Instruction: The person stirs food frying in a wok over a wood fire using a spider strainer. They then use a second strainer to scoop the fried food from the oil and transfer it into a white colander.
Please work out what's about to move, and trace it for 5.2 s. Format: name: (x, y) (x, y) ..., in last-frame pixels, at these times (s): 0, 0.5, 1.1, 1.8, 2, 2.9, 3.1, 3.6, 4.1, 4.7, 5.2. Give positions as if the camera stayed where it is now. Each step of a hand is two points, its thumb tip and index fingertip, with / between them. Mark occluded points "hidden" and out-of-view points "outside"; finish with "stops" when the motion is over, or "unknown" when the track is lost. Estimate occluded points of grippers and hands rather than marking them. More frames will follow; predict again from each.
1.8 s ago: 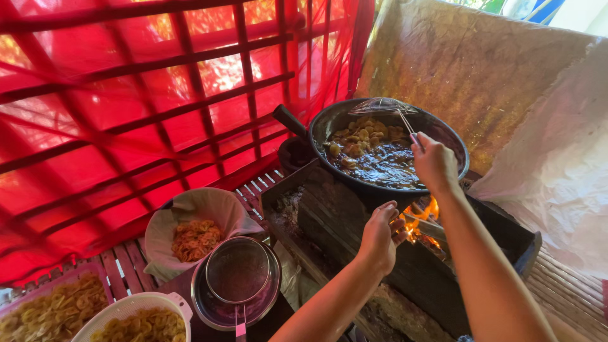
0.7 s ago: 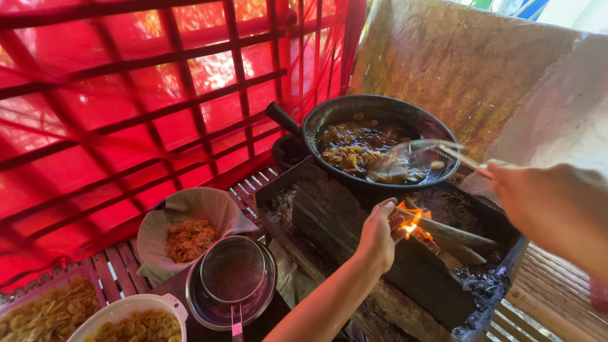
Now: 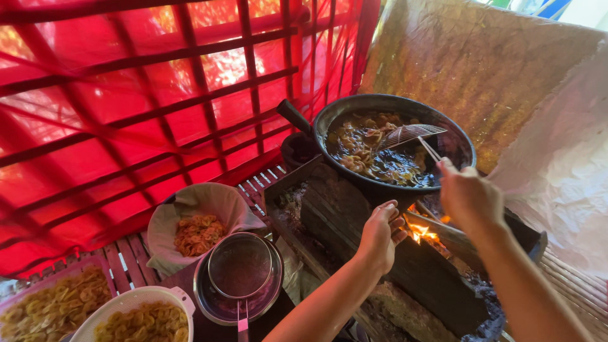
wire spider strainer with pink handle: (413, 135) (386, 104) (353, 151) (434, 127) (458, 127) (423, 102) (399, 104) (406, 122) (442, 123) (438, 162) (413, 129)
left hand: (390, 207)/(395, 203) (384, 206)/(391, 201) (395, 212)/(404, 208) (405, 221)/(412, 216) (415, 218)/(422, 214) (415, 202)/(422, 197) (411, 206)/(419, 202) (421, 213)/(424, 205) (471, 226)/(469, 211) (471, 212)/(478, 189) (443, 181)/(441, 170)
right hand: (442, 177)/(442, 163) (413, 135)/(416, 130) (415, 165)/(403, 163) (539, 159)/(503, 145) (549, 163)/(523, 148) (473, 144)/(475, 127) (438, 137)/(440, 124) (450, 148)/(452, 150) (487, 143)/(493, 149) (492, 192)/(489, 184) (446, 162)/(446, 152)

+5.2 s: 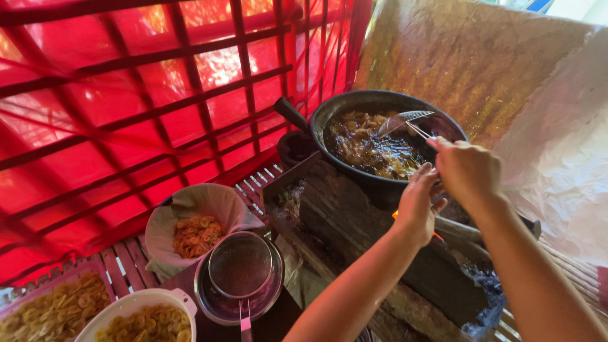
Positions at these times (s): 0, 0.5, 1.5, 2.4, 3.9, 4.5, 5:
wire spider strainer with pink handle: (403, 123) (384, 105) (440, 152) (409, 129) (429, 142) (416, 141) (407, 124)
left hand: (433, 173)/(432, 163) (418, 153)/(415, 148) (548, 230)/(558, 198) (432, 194)/(430, 181) (463, 204)/(466, 195) (447, 207)/(451, 198) (426, 197)/(428, 193)
right hand: (436, 154)/(436, 145) (409, 142)/(411, 136) (548, 195)/(538, 170) (428, 185)/(430, 161) (520, 186)/(505, 158) (463, 182)/(458, 162) (452, 165)/(451, 146)

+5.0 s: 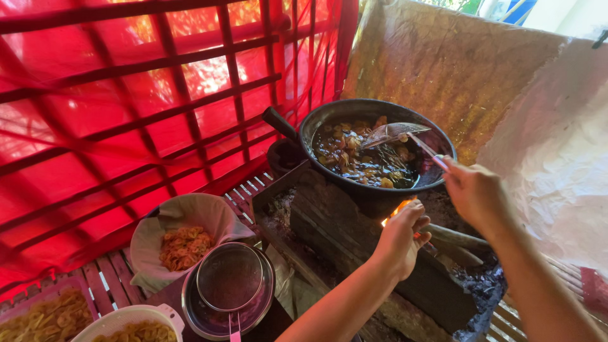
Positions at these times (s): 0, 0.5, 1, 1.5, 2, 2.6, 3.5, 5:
wire spider strainer with pink handle: (398, 134) (375, 106) (399, 136) (420, 163) (401, 143) (325, 130) (426, 129) (397, 118)
left hand: (419, 207)/(421, 203) (405, 202)/(410, 197) (419, 210)/(426, 204) (431, 225)/(434, 216) (420, 230)/(422, 222) (387, 222)/(393, 212) (432, 240)/(440, 232) (415, 234)/(423, 228)
right hand: (444, 175)/(443, 156) (420, 143)/(417, 127) (460, 163)/(457, 151) (511, 203)/(505, 181) (462, 172)/(447, 160) (387, 150)/(366, 143) (522, 158)/(484, 148) (427, 157)/(429, 148)

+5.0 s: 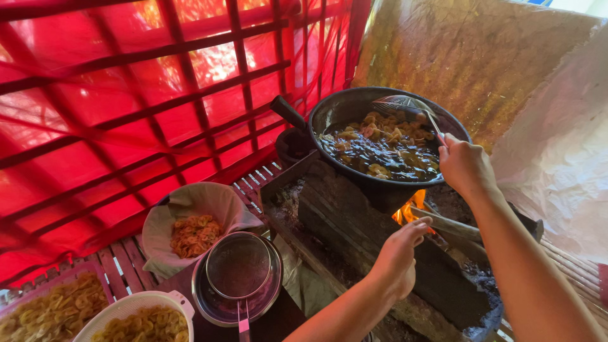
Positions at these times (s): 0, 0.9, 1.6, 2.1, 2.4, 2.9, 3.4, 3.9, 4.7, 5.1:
wire spider strainer with pink handle: (409, 105) (435, 162) (410, 124) (375, 94) (373, 111) (428, 133) (431, 147) (413, 116) (395, 121) (420, 143)
left hand: (424, 227)/(433, 220) (431, 219)/(442, 210) (428, 222)/(437, 212) (412, 220)/(419, 210) (401, 218)/(410, 211) (420, 228)/(430, 221) (428, 233)/(438, 227) (419, 232)/(430, 226) (409, 230)/(419, 223) (416, 231)/(427, 225)
right hand: (439, 146)/(442, 137) (515, 194)/(504, 174) (458, 168)/(457, 153) (409, 127)/(412, 118) (408, 139)/(408, 134) (507, 180)/(506, 156) (493, 179)/(491, 164) (458, 164)/(458, 148) (441, 137)/(442, 136) (509, 176)/(506, 158)

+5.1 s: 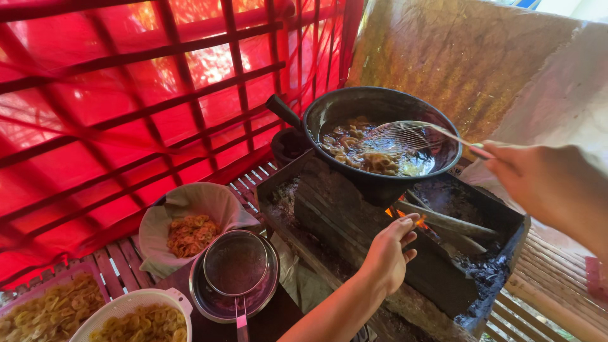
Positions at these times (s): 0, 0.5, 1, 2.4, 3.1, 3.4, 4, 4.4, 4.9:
wire spider strainer with pink handle: (407, 138) (407, 150) (396, 123) (414, 106) (406, 140) (386, 130) (389, 101) (394, 127) (422, 149)
left hand: (406, 223)/(417, 218) (404, 221)/(413, 212) (399, 222)/(407, 214) (406, 221)/(416, 215) (413, 221)/(424, 217) (407, 221)/(417, 214) (396, 219)/(406, 212) (398, 221)/(409, 215) (396, 214)/(408, 206)
right hand: (490, 166)/(487, 150) (455, 174)/(456, 163) (432, 156)/(427, 146) (502, 133)/(473, 124) (469, 175)/(465, 158) (437, 167)/(440, 154) (424, 129)/(426, 126) (447, 155)/(446, 144) (494, 190)/(492, 169)

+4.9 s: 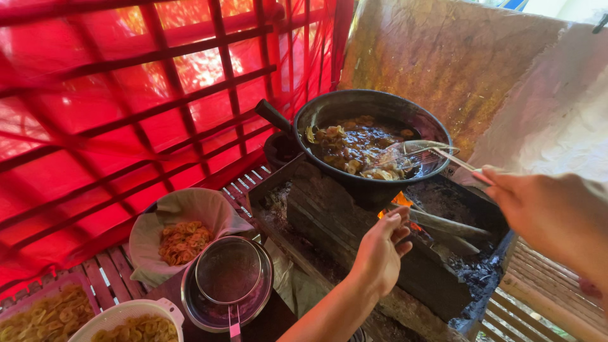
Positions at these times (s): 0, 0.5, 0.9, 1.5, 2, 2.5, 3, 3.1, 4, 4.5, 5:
wire spider strainer with pink handle: (418, 154) (390, 136) (347, 102) (367, 128) (416, 156) (381, 128) (370, 96) (367, 100) (416, 141) (412, 138) (383, 105)
left hand: (394, 219)/(405, 211) (376, 200)/(375, 195) (378, 207)/(379, 197) (390, 188)/(388, 177) (410, 189)/(410, 180) (396, 192)/(395, 183) (387, 192)/(389, 184) (387, 192)/(389, 184) (394, 206)/(397, 199) (393, 208)/(397, 200) (384, 206)/(389, 198)
right hand: (491, 195)/(488, 174) (424, 176)/(423, 155) (381, 139)/(380, 123) (432, 155)/(410, 144) (507, 187)/(502, 165) (428, 168)/(428, 151) (412, 132)/(413, 121) (403, 136)/(406, 123) (492, 176)/(484, 153) (472, 167)/(466, 148) (431, 137)/(431, 120)

